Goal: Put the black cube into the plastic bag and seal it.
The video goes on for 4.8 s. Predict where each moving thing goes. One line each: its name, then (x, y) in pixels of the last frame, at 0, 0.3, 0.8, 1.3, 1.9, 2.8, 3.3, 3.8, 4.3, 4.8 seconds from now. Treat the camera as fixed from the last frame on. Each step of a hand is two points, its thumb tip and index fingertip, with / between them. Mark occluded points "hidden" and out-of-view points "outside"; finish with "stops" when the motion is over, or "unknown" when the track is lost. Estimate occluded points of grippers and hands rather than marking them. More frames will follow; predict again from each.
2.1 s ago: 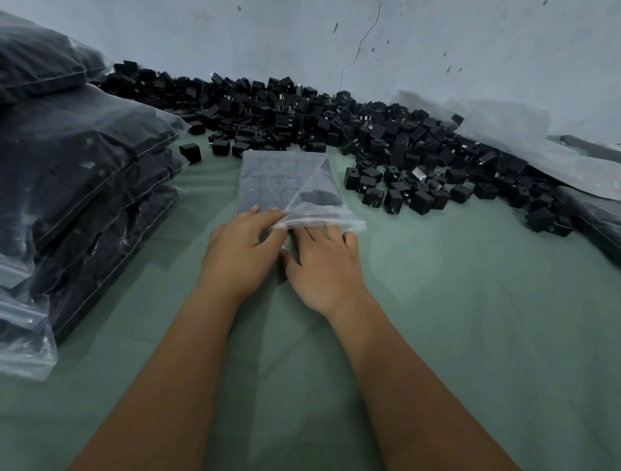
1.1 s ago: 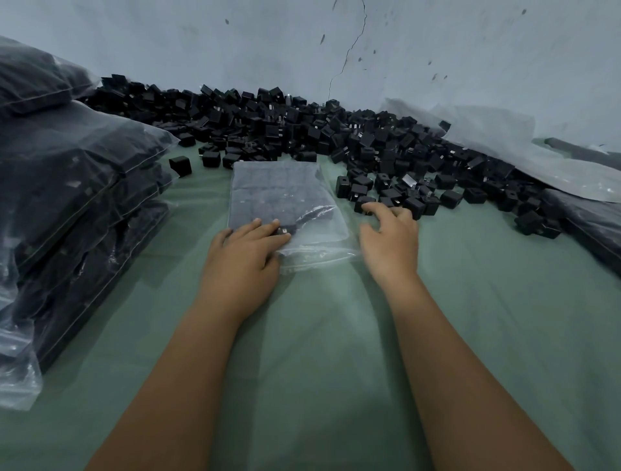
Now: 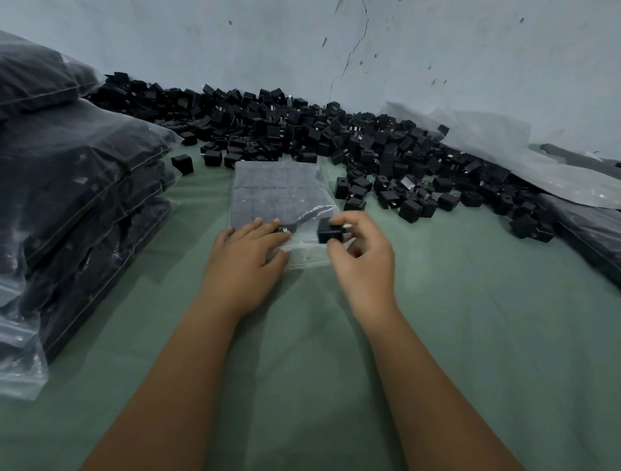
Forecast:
black cube adapter: (330, 231) (293, 252) (306, 245) hidden hidden hidden hidden hidden hidden hidden
black cube adapter: (354, 205) (354, 205) (354, 205) (354, 205) (354, 205) (368, 212) (362, 233) (369, 259) (377, 250) (311, 263)
left hand: (284, 245)/(289, 223) (273, 232)/(282, 216) (274, 232)/(283, 219) (281, 234)/(291, 219) stops
right hand: (328, 243)/(327, 221) (296, 262)/(287, 241) (311, 257)/(308, 251) (290, 256)/(304, 241) (301, 239)/(304, 245) (386, 219)/(384, 207) (332, 256)/(330, 253) (372, 241)/(368, 228) (371, 258)/(367, 226) (318, 269)/(302, 251)

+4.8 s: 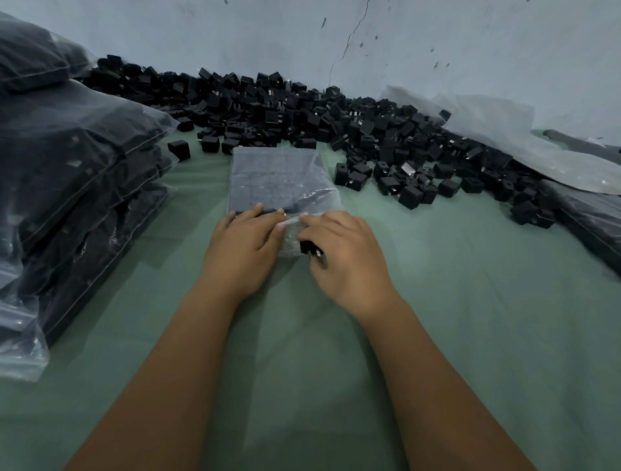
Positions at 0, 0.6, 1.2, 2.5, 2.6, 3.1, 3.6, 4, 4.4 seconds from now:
black cube adapter: (310, 247) (289, 242) (316, 237) hidden hidden hidden hidden hidden hidden
left hand: (279, 221)/(287, 209) (280, 220)/(289, 211) (277, 217)/(285, 208) (283, 224)/(295, 216) (283, 224)/(295, 216) (287, 225)/(293, 219) (268, 224)/(268, 210) (271, 231)/(269, 219) (268, 230)/(267, 221)
right hand: (317, 255)/(301, 237) (296, 247)/(294, 237) (336, 238)/(340, 249) (334, 215)/(341, 211) (335, 212)/(341, 214) (344, 219)/(331, 192) (318, 231)/(306, 222) (349, 187)/(356, 158) (325, 168)/(336, 166)

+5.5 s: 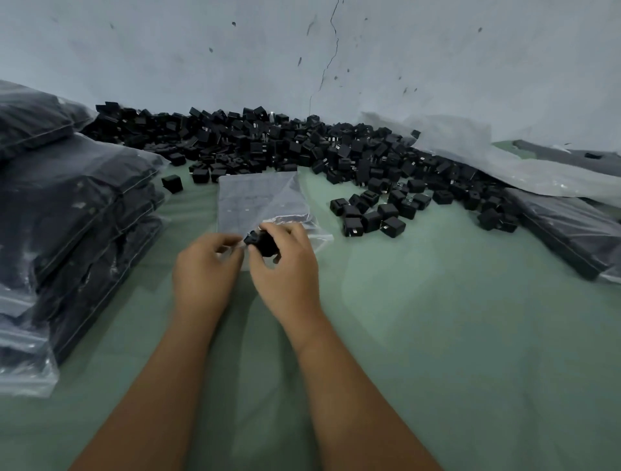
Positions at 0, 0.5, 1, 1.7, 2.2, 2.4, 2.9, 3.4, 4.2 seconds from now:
black cube adapter: (263, 242) (249, 263) (237, 268) (231, 262) hidden hidden hidden hidden hidden
black cube adapter: (353, 226) (353, 226) (353, 226) (353, 226) (353, 226) (353, 226) (348, 229) (349, 225) (252, 252)
left hand: (240, 242)/(241, 238) (237, 245)/(234, 240) (214, 265)/(203, 276) (215, 264)/(202, 276) (214, 264)/(204, 275) (211, 261)/(207, 261) (224, 258)/(224, 248) (234, 254)/(236, 241) (224, 229)/(235, 229)
right hand: (250, 245)/(259, 225) (267, 256)/(259, 260) (256, 274)/(239, 266) (238, 281)/(220, 259) (231, 281)/(218, 257) (260, 250)/(254, 256) (338, 234)/(346, 219) (344, 231)/(354, 219) (250, 264)/(243, 257)

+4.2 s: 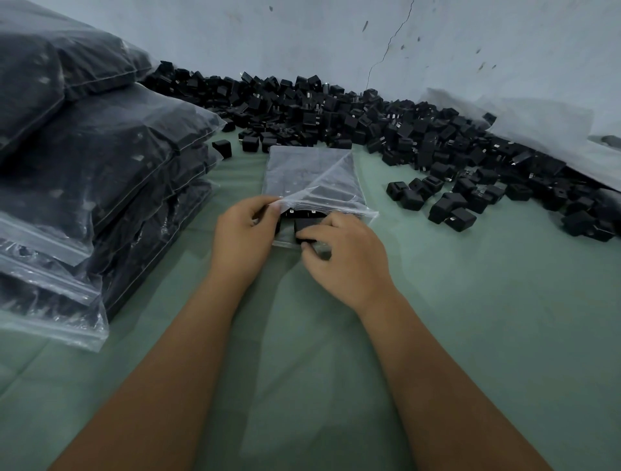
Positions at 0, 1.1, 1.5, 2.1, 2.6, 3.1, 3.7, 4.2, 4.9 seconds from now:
black cube adapter: (308, 228) (291, 230) (291, 228) (296, 228) hidden hidden hidden hidden hidden
black cube adapter: (441, 210) (441, 210) (441, 210) (441, 210) (437, 211) (407, 224) (323, 227) (315, 225) (314, 231)
black cube adapter: (412, 200) (412, 200) (412, 200) (412, 200) (412, 200) (412, 200) (412, 200) (412, 200) (424, 212)
left hand: (280, 200)/(292, 200) (275, 200)/(287, 202) (276, 200)/(288, 203) (283, 230)/(301, 213) (296, 225)/(303, 222) (298, 209)/(300, 223) (290, 198)/(300, 209) (290, 199)/(296, 214) (313, 226)/(326, 213)
right hand: (305, 241)/(297, 232) (301, 230)/(298, 224) (288, 244)/(287, 230) (302, 230)/(301, 233) (430, 231)/(441, 200) (407, 226)/(408, 209) (318, 233)/(331, 221) (323, 231)/(319, 217) (397, 202)/(385, 194)

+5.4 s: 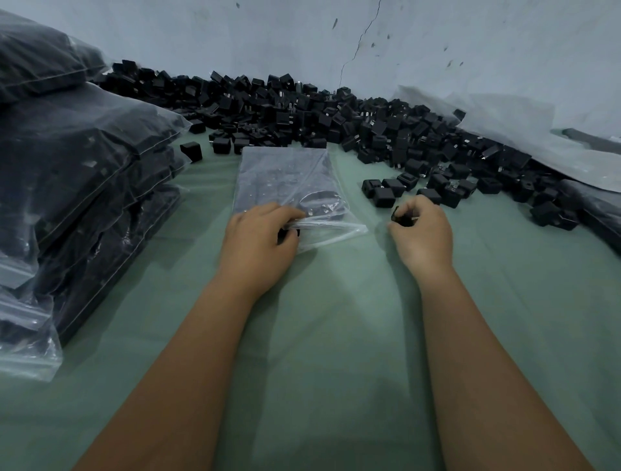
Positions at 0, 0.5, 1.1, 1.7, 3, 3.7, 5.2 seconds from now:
black cube adapter: (403, 216) (386, 201) (317, 227) (312, 232) hidden hidden hidden
black cube adapter: (383, 197) (383, 197) (383, 197) (383, 197) (380, 201) (319, 223) (336, 227)
left hand: (292, 228)/(303, 212) (296, 213)/(305, 210) (288, 207)/(294, 220) (288, 208)/(295, 216) (298, 238)/(320, 220) (289, 208)/(293, 209) (303, 239)/(318, 213)
right hand: (392, 224)/(394, 214) (376, 209)/(395, 183) (319, 241)/(319, 215) (322, 235)/(327, 216) (384, 208)/(368, 189) (343, 248)/(317, 232) (326, 250)/(322, 237)

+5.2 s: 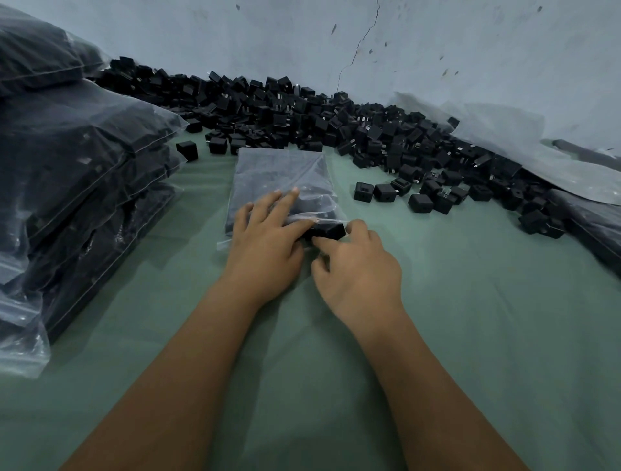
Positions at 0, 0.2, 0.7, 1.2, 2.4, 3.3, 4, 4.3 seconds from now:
clear zip plastic bag: (283, 192) (283, 192) (283, 192) (283, 192) (285, 182) stops
black cube adapter: (329, 230) (334, 228) (320, 233) (316, 232) hidden hidden hidden hidden
black cube adapter: hidden hidden hidden hidden hidden (350, 188) (297, 230) (284, 226)
left hand: (297, 240)/(311, 216) (298, 241)/(312, 215) (301, 240)/(313, 215) (295, 241)/(312, 220) (294, 242)/(298, 243) (281, 236)/(287, 226) (274, 215)/(276, 208) (273, 212)/(274, 208)
right hand: (318, 252)/(315, 239) (315, 252)/(322, 233) (309, 250)/(310, 247) (324, 239)/(324, 246) (366, 170)/(363, 170) (338, 196)/(346, 162) (276, 235)/(295, 219) (291, 230)/(286, 210)

